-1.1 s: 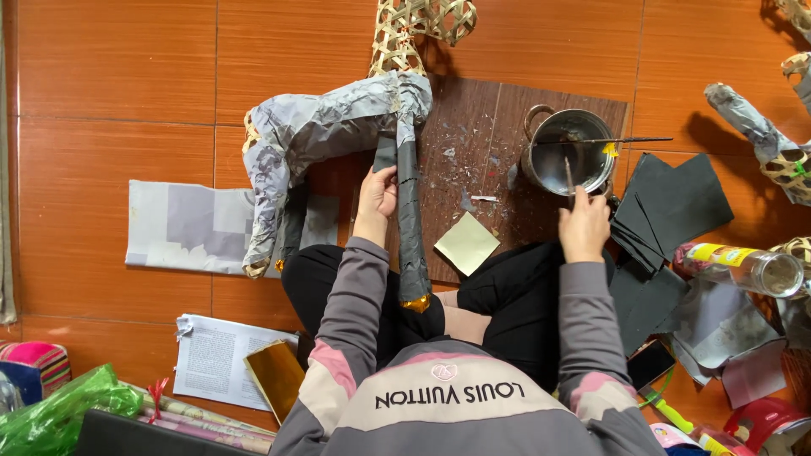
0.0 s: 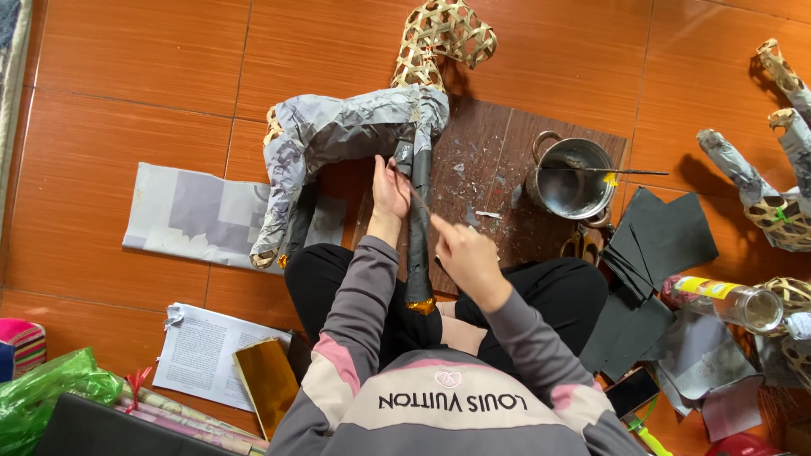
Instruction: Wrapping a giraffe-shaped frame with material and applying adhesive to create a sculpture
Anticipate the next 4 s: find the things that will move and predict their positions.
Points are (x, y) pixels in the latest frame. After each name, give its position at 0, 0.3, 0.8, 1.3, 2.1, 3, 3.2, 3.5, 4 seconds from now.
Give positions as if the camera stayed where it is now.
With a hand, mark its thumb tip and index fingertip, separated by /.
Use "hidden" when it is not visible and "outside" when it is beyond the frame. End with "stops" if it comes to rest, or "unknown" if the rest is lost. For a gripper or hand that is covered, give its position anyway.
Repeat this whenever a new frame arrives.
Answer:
wooden glue stick: (422, 204) (420, 175) (582, 204) (450, 232) (506, 252) (451, 223) (454, 226) (452, 221) (576, 202)
left hand: (379, 157)/(395, 158) (376, 157)/(403, 148) (433, 184)/(430, 141) (414, 160)/(409, 149) (421, 159)/(431, 166) (419, 172)/(414, 165) (416, 173)/(412, 166) (407, 173)/(415, 163) (437, 157)/(432, 178)
right hand: (445, 239)/(431, 220) (441, 220)/(433, 197) (583, 252)/(589, 229) (484, 264)/(477, 255) (523, 260)/(514, 248) (473, 252)/(466, 246) (469, 254)/(462, 252) (464, 250)/(459, 245) (569, 235)/(565, 226)

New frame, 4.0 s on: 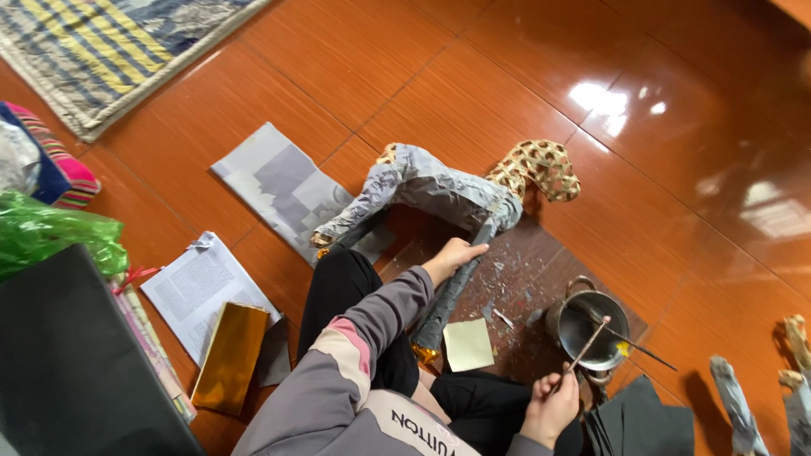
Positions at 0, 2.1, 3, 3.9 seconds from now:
paper-wrapped woven giraffe frame: (446, 190) (490, 203) (529, 209) (524, 215)
right hand: (566, 373)/(565, 363) (437, 307)/(454, 300) (465, 346)/(467, 339) (446, 348)/(446, 344)

